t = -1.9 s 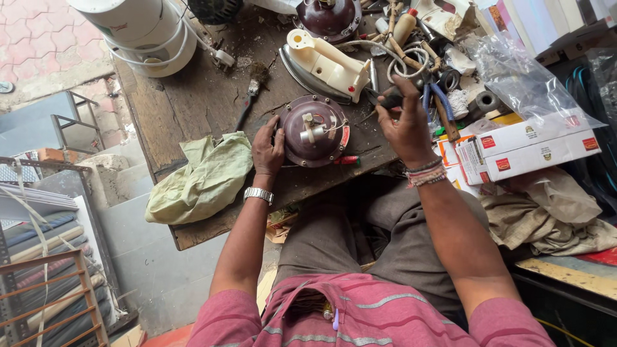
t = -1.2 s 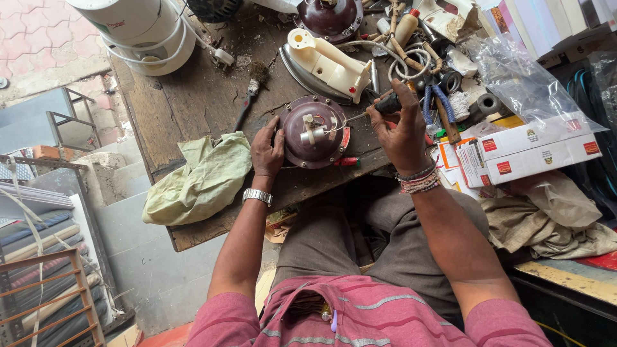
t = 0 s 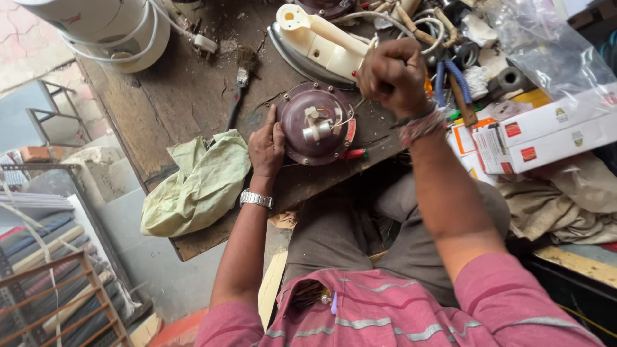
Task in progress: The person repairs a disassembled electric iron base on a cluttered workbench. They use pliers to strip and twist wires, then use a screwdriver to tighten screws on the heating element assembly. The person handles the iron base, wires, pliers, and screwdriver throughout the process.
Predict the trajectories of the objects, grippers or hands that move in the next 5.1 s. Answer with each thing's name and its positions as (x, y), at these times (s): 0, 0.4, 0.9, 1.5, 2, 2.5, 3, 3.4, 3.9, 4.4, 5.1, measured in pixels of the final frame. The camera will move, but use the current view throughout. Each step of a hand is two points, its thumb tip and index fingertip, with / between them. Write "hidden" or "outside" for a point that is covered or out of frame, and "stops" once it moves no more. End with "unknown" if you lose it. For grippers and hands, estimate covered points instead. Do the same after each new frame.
black and orange handled screwdriver: (366, 97) (362, 111) (344, 124) (349, 121) (359, 136) (378, 145) (401, 155) (369, 162) (362, 159) stops
red and green handled screwdriver: (339, 156) (339, 156) (339, 156) (339, 156) (339, 156) (339, 156) (339, 156) (339, 156) (326, 176) (395, 201) (396, 165)
red-handled pliers: hidden (415, 133) (415, 133) (415, 133) (415, 133) (415, 133) (415, 133) (415, 133) (407, 142) (441, 153) (481, 158)
left hand: (277, 136)/(272, 116) (278, 132)/(272, 118) (278, 134)/(272, 119) (279, 133)/(272, 118) (279, 134)/(272, 114) (277, 133)/(271, 117) (275, 136)/(268, 123) (256, 137)/(251, 131) (347, 180)/(350, 157) (410, 209)/(437, 205) (424, 169)/(419, 153)
right hand: (367, 74)/(369, 93) (368, 72)/(363, 81) (369, 72)/(366, 80) (364, 72)/(360, 78) (365, 61)/(366, 73) (391, 69)/(387, 79) (414, 120)/(423, 107) (384, 166)/(370, 155) (392, 139)/(394, 108) (425, 133)/(429, 116) (442, 142)/(464, 120)

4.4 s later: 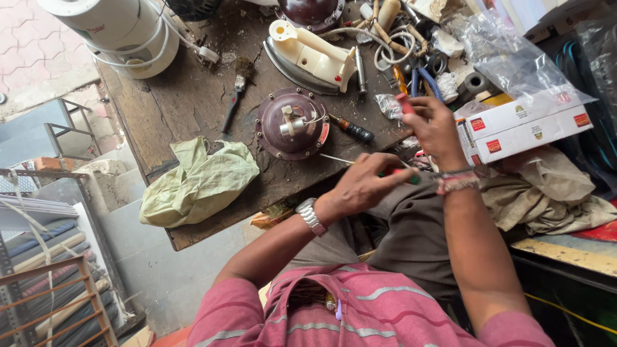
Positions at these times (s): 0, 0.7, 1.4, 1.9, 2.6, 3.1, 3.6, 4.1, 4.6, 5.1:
red and green handled screwdriver: (374, 169) (376, 137) (389, 150) (388, 147) (383, 123) (376, 102) (371, 92) (369, 87) (370, 82) (371, 81)
red-handled pliers: (405, 102) (441, 108) (446, 109) (448, 109) (482, 166) (470, 159) (456, 158) (454, 156) (456, 152) (485, 138)
left hand: (391, 183)/(415, 175) (403, 144)/(398, 128) (423, 157)/(407, 151) (421, 153)/(404, 147) (413, 123)/(404, 120) (412, 93)/(395, 101) (406, 76)/(389, 85) (402, 70)/(385, 79) (404, 65)/(387, 74) (405, 65)/(386, 73)
right hand: (406, 114)/(411, 100) (422, 123)/(443, 103) (425, 123)/(444, 102) (425, 126)/(446, 104) (426, 171)/(439, 161) (426, 165)/(445, 147) (419, 169)/(438, 149) (418, 170)/(435, 149) (418, 169)/(436, 149) (437, 156)/(456, 135)

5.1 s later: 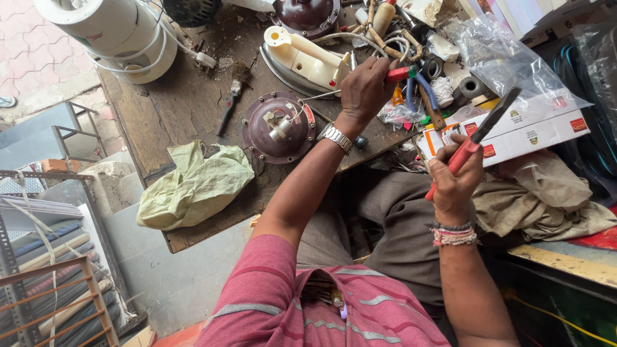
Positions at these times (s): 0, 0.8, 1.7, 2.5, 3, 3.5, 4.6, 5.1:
red and green handled screwdriver: (366, 83) (367, 80) (371, 88) (366, 85) (359, 72) (358, 66) (218, 183) (343, 108)
red-handled pliers: (471, 145) (471, 140) (444, 91) (439, 96) (447, 94) (442, 77) (421, 89) (421, 86)
left hand: (401, 66)/(383, 74) (401, 62)/(386, 68) (411, 71)/(399, 76) (402, 74)/(390, 71) (392, 52)/(378, 60) (389, 59)/(378, 63) (241, 157)/(237, 155) (365, 96)/(364, 89)
right hand: (434, 158)/(453, 137) (437, 155)/(453, 133) (421, 117)/(433, 98) (417, 122)/(428, 104) (420, 118)/(437, 96) (413, 116)/(426, 100) (404, 117)/(414, 98) (402, 115)/(414, 95)

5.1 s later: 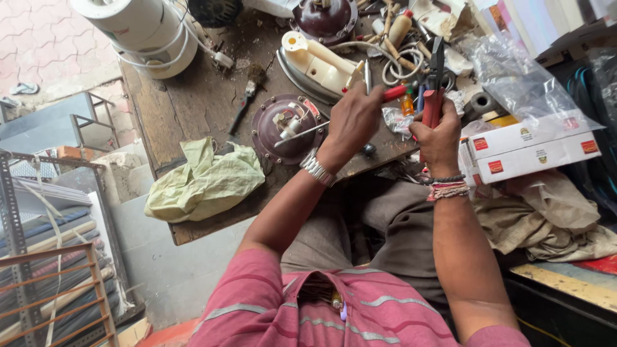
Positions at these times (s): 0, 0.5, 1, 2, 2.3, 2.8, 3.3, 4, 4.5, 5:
red and green handled screwdriver: (355, 111) (318, 165) (307, 172) (380, 124) (380, 125) (378, 120) (373, 115) (374, 100) (369, 95) (364, 78)
red-handled pliers: (433, 94) (423, 95) (424, 95) (487, 104) (486, 104) (485, 110) (455, 167) (454, 140) (450, 140) (416, 106)
left hand: (378, 101)/(377, 93) (336, 155)/(333, 151) (328, 163)/(325, 161) (408, 126)/(392, 128) (409, 132)/(393, 129) (409, 123)/(396, 125) (411, 106)/(398, 106) (404, 100)/(387, 104) (399, 91)/(384, 100) (388, 76)/(381, 85)
right hand: (413, 122)/(425, 104) (406, 122)/(421, 97) (407, 122)/(422, 100) (451, 125)/(470, 105) (450, 125)/(468, 105) (448, 129)/(474, 107) (434, 162)/(458, 142) (425, 162)/(444, 142) (422, 162)/(440, 141) (410, 136)/(420, 111)

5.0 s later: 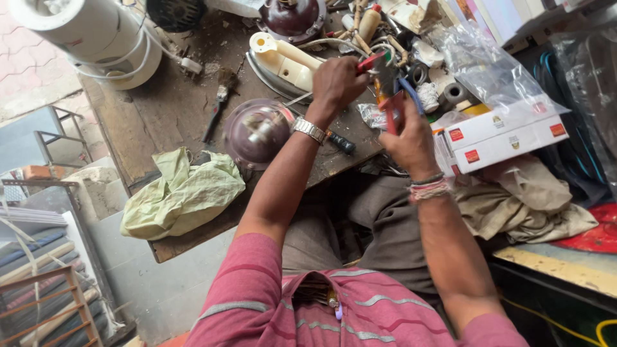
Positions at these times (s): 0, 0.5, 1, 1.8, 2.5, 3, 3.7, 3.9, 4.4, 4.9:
round maroon motor housing: (258, 133) (259, 137) (259, 137) (267, 132) (272, 130) stops
red and green handled screwdriver: (339, 77) (365, 143) (297, 206) (231, 160) (237, 109) (352, 115) (312, 82) (312, 86) (322, 90) (326, 70)
red-handled pliers: (392, 102) (431, 99) (366, 115) (380, 93) (373, 94) (409, 90) (406, 79) (414, 86) (417, 86) (421, 74)
left hand: (364, 74)/(357, 84) (394, 149)/(385, 142) (321, 199)/(315, 193) (238, 148)/(229, 136) (254, 95)/(253, 84) (364, 115)/(371, 101) (309, 96)/(309, 93) (310, 97)/(310, 94) (314, 97)/(317, 95) (315, 91)/(315, 84)
right hand: (390, 133)/(397, 108) (406, 125)/(424, 105) (366, 140)/(377, 106) (371, 120)/(388, 94) (365, 121)/(379, 99) (385, 116)/(389, 98) (374, 101)/(380, 88) (385, 103)/(391, 91) (387, 106)/(413, 80) (393, 95)/(412, 66)

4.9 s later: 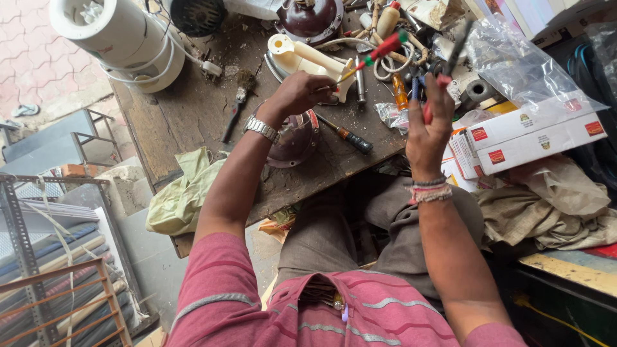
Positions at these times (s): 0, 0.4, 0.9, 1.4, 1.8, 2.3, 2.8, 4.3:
round maroon motor housing: (288, 137) (288, 137) (288, 137) (288, 137) (288, 137) (288, 137) (288, 135) (274, 147)
red and green handled screwdriver: (345, 77) (357, 76) (363, 72) (363, 68) (356, 57) (331, 36) (263, 121) (340, 137)
red-handled pliers: (443, 81) (428, 22) (439, 19) (436, 15) (480, 20) (462, 34) (449, 55) (418, 107)
left hand: (334, 98)/(334, 91) (338, 95)/(340, 89) (370, 78)/(379, 74) (382, 54)/(398, 61) (369, 45)/(383, 48) (341, 3)/(355, 3) (287, 119)/(268, 118) (381, 135)/(351, 139)
right hand: (413, 102)/(434, 73) (399, 52)/(405, 33) (410, 52)/(412, 41) (407, 51)/(412, 34) (441, 51)/(469, 23) (428, 66)/(471, 31) (421, 87)/(459, 49) (398, 135)/(423, 104)

